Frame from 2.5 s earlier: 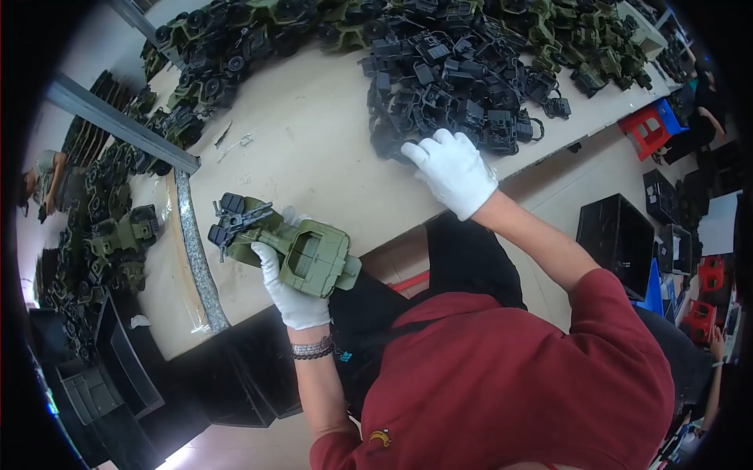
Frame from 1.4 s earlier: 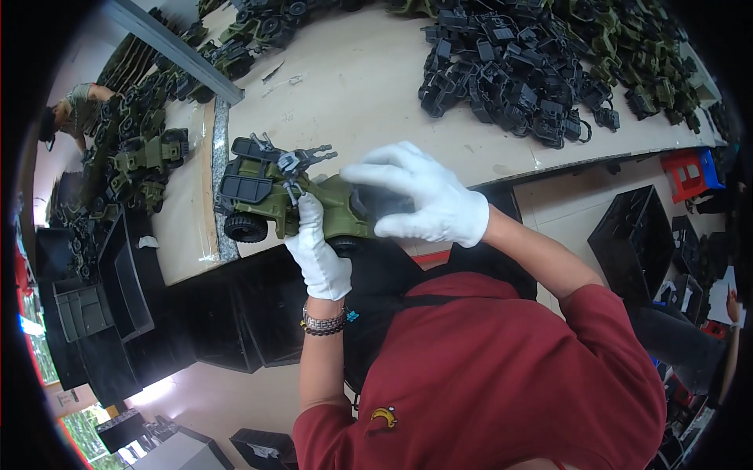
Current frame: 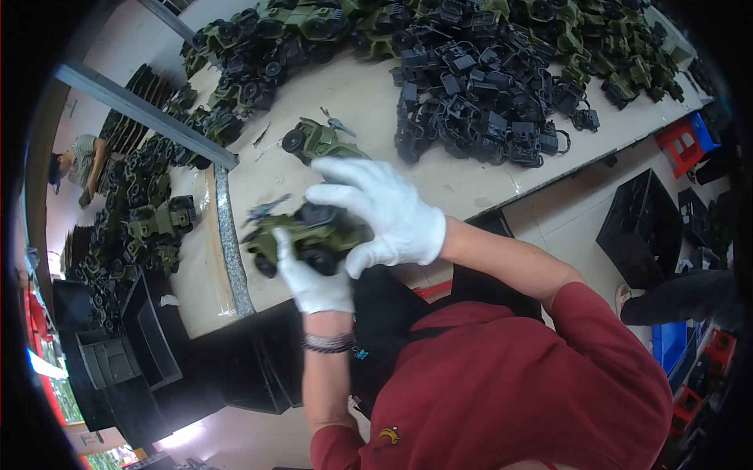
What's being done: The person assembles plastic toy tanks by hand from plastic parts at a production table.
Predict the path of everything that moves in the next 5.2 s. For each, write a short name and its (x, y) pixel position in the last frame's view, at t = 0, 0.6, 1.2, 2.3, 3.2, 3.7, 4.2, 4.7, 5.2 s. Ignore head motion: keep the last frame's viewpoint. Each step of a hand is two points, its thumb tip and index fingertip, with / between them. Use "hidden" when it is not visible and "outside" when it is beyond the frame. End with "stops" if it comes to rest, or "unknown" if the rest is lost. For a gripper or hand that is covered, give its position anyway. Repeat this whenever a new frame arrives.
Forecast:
green toy quad vehicle: (324, 143) (324, 143) (310, 170) (329, 250) (433, 244) (295, 223) hidden hidden hidden
black plastic seat part: hidden (418, 135) (401, 199) (406, 210) (386, 212) hidden hidden hidden hidden
black plastic seat part: hidden hidden hidden hidden hidden hidden hidden (362, 226) (389, 232)
left hand: (275, 228)/(298, 210) (171, 160)/(192, 172) (332, 149)/(345, 157) (327, 214)/(326, 192) (316, 237)/(342, 211) (239, 226)/(275, 191) (164, 198)/(177, 182) (367, 216)/(391, 192) (345, 209)/(378, 191)
right hand: (342, 269)/(323, 197) (421, 140)/(421, 135) (417, 217)/(405, 202) (402, 221)/(389, 183) (362, 299)/(363, 216) (338, 208)/(322, 153) (403, 113)/(398, 111) (381, 233)/(375, 230) (389, 248)/(384, 199)

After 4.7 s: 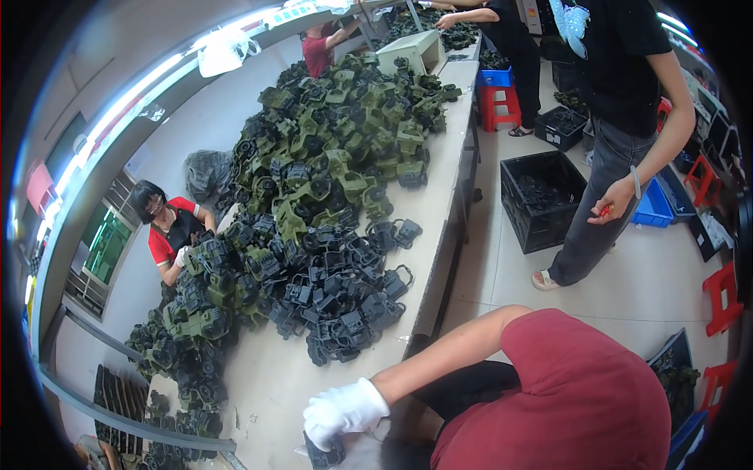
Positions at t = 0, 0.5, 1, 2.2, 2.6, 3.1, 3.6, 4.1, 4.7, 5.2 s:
black plastic seat part: (324, 448) (342, 440) (348, 432) (358, 402) (356, 402) (358, 403) (359, 403) (354, 388) (334, 414) (335, 410)
green toy quad vehicle: hidden hidden hidden (201, 335) (201, 335) (201, 335) (187, 309) (260, 394) (328, 436) (389, 441)
left hand: (325, 440)/(329, 415) (312, 443)/(327, 417) (294, 438)/(301, 417) (250, 392)/(240, 394) (290, 339)/(286, 338) (254, 326)/(245, 322) (199, 310)/(196, 354) (249, 400)/(255, 386) (295, 445)/(306, 413) (344, 445)/(392, 421)
right hand: (337, 444)/(332, 445) (351, 447)/(322, 426) (364, 440)/(331, 418) (370, 415)/(347, 397) (368, 417)/(346, 398) (370, 420)/(348, 402) (370, 420)/(347, 402) (363, 405)/(344, 381) (348, 429)/(314, 401) (339, 417)/(317, 407)

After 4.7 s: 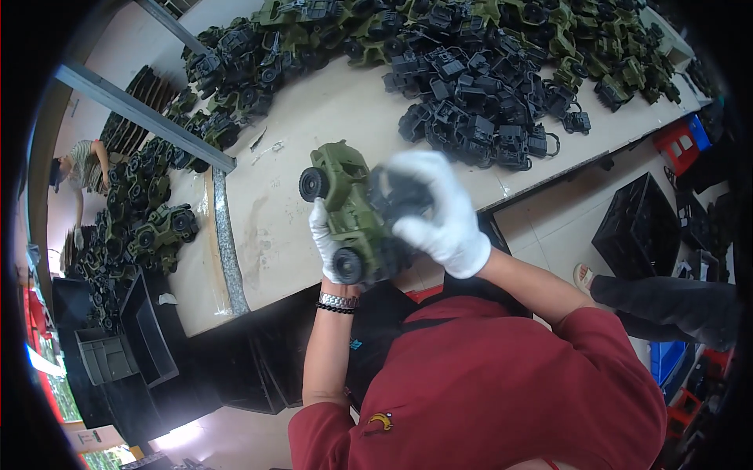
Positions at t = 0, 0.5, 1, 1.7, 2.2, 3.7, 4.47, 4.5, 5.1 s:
black plastic seat part: (400, 196) (392, 193) (405, 169) (402, 227) (399, 230) hidden hidden hidden hidden
green toy quad vehicle: (351, 214) (406, 269) (363, 231) (321, 233) (320, 232) hidden hidden hidden hidden
green toy quad vehicle: hidden hidden hidden hidden hidden (204, 107) (243, 101) (250, 102) (329, 167)
green toy quad vehicle: hidden hidden hidden hidden hidden (225, 69) (234, 73) (237, 72) (303, 111)
left hand: (309, 199)/(350, 173) (362, 238)/(427, 252) (384, 264)/(381, 242) (321, 233)/(332, 210) (349, 238)/(329, 221) (198, 151)/(209, 147) (245, 115)/(271, 99) (254, 117)/(276, 102) (349, 159)/(340, 153)
right hand: (396, 225)/(393, 165) (392, 204)/(374, 175) (392, 173)/(404, 162) (411, 243)/(383, 201) (410, 247)/(380, 210) (194, 57)/(212, 25) (242, 46)/(245, 48) (244, 48)/(247, 52) (348, 125)/(330, 92)

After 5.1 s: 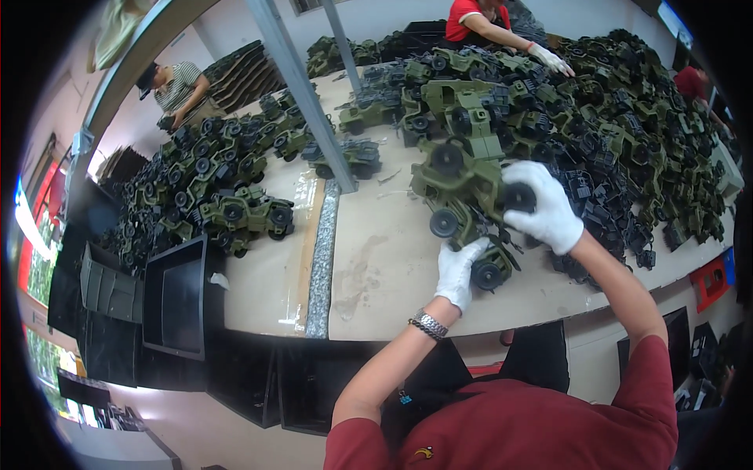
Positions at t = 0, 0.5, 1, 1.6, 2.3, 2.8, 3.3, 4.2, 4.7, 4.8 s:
green toy quad vehicle: (471, 239) (393, 243) (366, 206) (378, 201) (383, 209) (374, 260) (422, 282) (498, 288) (539, 370) (535, 376)
green toy quad vehicle: (471, 180) (529, 206) (517, 234) stops
green toy quad vehicle: (371, 112) (371, 112) (371, 112) (365, 113) (486, 182) (450, 219) stops
black plastic seat part: hidden hidden hidden hidden hidden hidden (564, 251) (570, 300) (561, 291) (545, 291)
left hand: (488, 238)/(473, 227) (397, 236)/(394, 233) (364, 196)/(365, 194) (398, 218)/(387, 207) (382, 211)/(385, 197) (345, 250)/(364, 234) (385, 266)/(412, 253) (475, 275)/(492, 259) (520, 334)/(528, 332) (510, 331)/(516, 329)
right hand: (512, 214)/(511, 180) (547, 237)/(556, 218) (446, 160)/(444, 126) (384, 101)/(375, 95) (507, 150)/(495, 137) (518, 174)/(499, 163) (562, 270)/(577, 233) (560, 329)/(557, 263) (550, 320)/(552, 256) (540, 325)/(533, 270)

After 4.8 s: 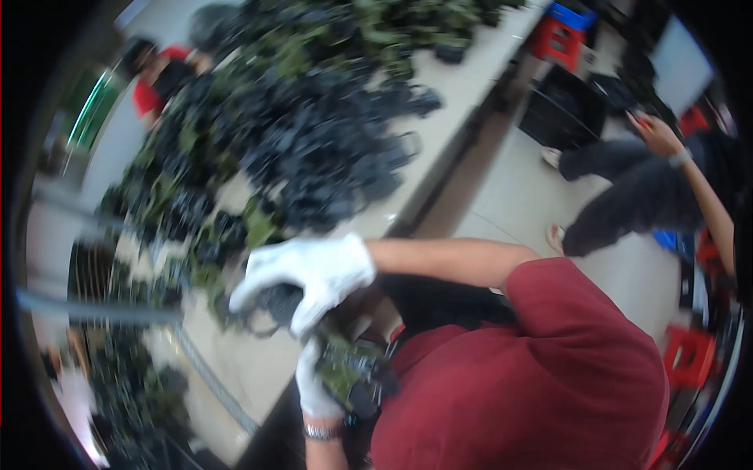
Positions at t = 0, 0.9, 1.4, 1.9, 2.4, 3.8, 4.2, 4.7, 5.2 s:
green toy quad vehicle: (351, 370) (273, 359) (273, 344) (267, 357) (256, 361) (267, 376) (154, 395) hidden hidden
green toy quad vehicle: (266, 243) (266, 243) (266, 243) (266, 243) (266, 243) (266, 243) (266, 243) (267, 214) (269, 271)
black plastic seat part: (275, 305) (310, 287) (335, 309) (327, 328) (329, 332) (266, 350) hidden hidden hidden
left hand: (308, 342)/(336, 317) (287, 352)/(257, 344) (268, 343)/(261, 323) (263, 369)/(266, 331) (253, 366)/(251, 327) (279, 371)/(276, 350) (136, 423)/(144, 396) (184, 368)/(178, 373) (205, 365)/(215, 325)
right hand: (303, 333)/(244, 308) (299, 313)/(297, 273) (353, 333)/(303, 292) (349, 349)/(297, 322) (347, 362)/(301, 322) (296, 405)/(268, 367) (303, 307)/(242, 283) (267, 225)/(247, 207) (245, 206)/(236, 202)

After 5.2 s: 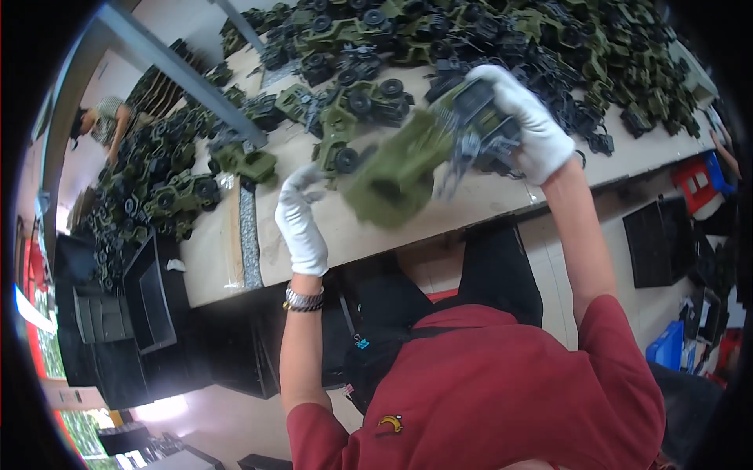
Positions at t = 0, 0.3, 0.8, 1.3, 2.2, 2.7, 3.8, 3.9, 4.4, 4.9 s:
green toy quad vehicle: (429, 155) (390, 272) (361, 250) (362, 246) (330, 227) (326, 222) (89, 223) (101, 195) hidden hidden
green toy quad vehicle: (335, 143) (335, 143) (335, 143) (335, 143) (335, 143) (335, 143) (319, 155) (325, 150) (326, 199) (338, 229)
black plastic seat part: hidden (468, 129) (462, 128) (435, 189) (413, 228) (409, 231) hidden hidden hidden hidden
left hand: (283, 190)/(313, 166) (379, 284)/(429, 248) (342, 244)/(384, 215) (337, 236)/(369, 212) (330, 229)/(344, 210) (339, 228)/(340, 211) (61, 262)/(81, 235) (83, 212)/(101, 210) (290, 192)/(332, 179) (315, 220)/(346, 212)
right hand: (497, 89)/(468, 81) (390, 192)/(374, 179) (478, 152)/(473, 130) (423, 167)/(424, 164) (406, 266)/(387, 200) (408, 273)/(384, 205) (313, 193)/(332, 135) (310, 186)/(334, 134) (349, 213)/(331, 184) (444, 139)/(432, 122)

